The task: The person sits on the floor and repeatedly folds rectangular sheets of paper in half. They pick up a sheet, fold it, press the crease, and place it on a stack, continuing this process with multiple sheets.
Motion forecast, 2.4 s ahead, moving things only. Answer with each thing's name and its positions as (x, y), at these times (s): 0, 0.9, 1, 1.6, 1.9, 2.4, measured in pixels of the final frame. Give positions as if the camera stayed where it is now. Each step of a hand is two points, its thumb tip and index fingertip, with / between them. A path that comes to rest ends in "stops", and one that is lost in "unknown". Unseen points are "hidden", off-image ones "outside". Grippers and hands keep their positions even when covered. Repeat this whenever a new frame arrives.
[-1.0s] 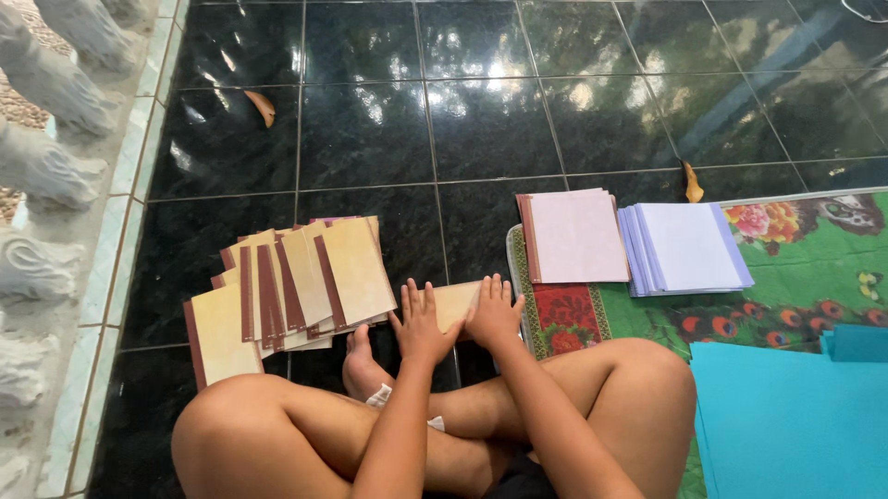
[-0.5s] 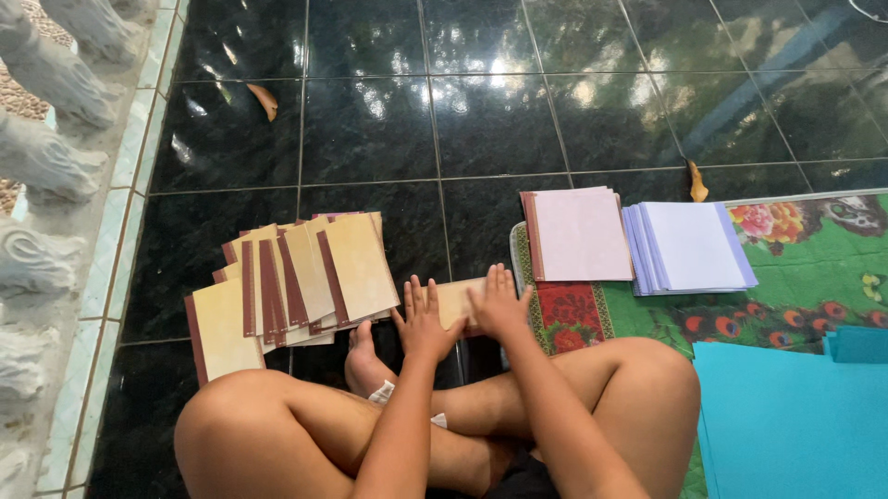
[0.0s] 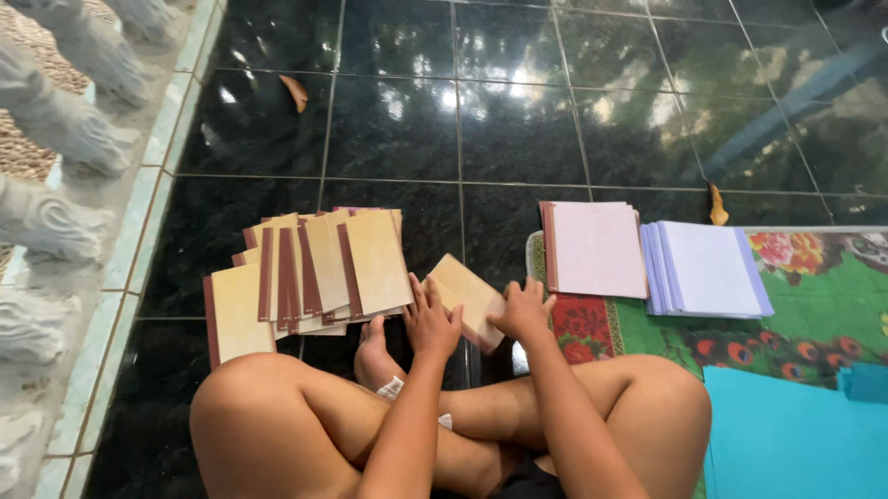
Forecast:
folded yellow sheet with maroon border: (466, 298) (403, 253) (393, 258) (378, 256) stops
pale pink sheet with maroon border: (594, 249) (594, 249) (594, 249) (594, 249) (587, 248) (456, 270)
left hand: (461, 309)/(429, 278) (474, 333)/(435, 302) (466, 337)/(442, 313) (481, 326)/(427, 282) (484, 330)/(429, 285) (480, 330)/(460, 292)
right hand: (487, 316)/(507, 297) (421, 277)/(434, 278) (409, 283)/(424, 282) (443, 257)/(462, 254) (531, 284)/(557, 276) (486, 294)/(481, 290)

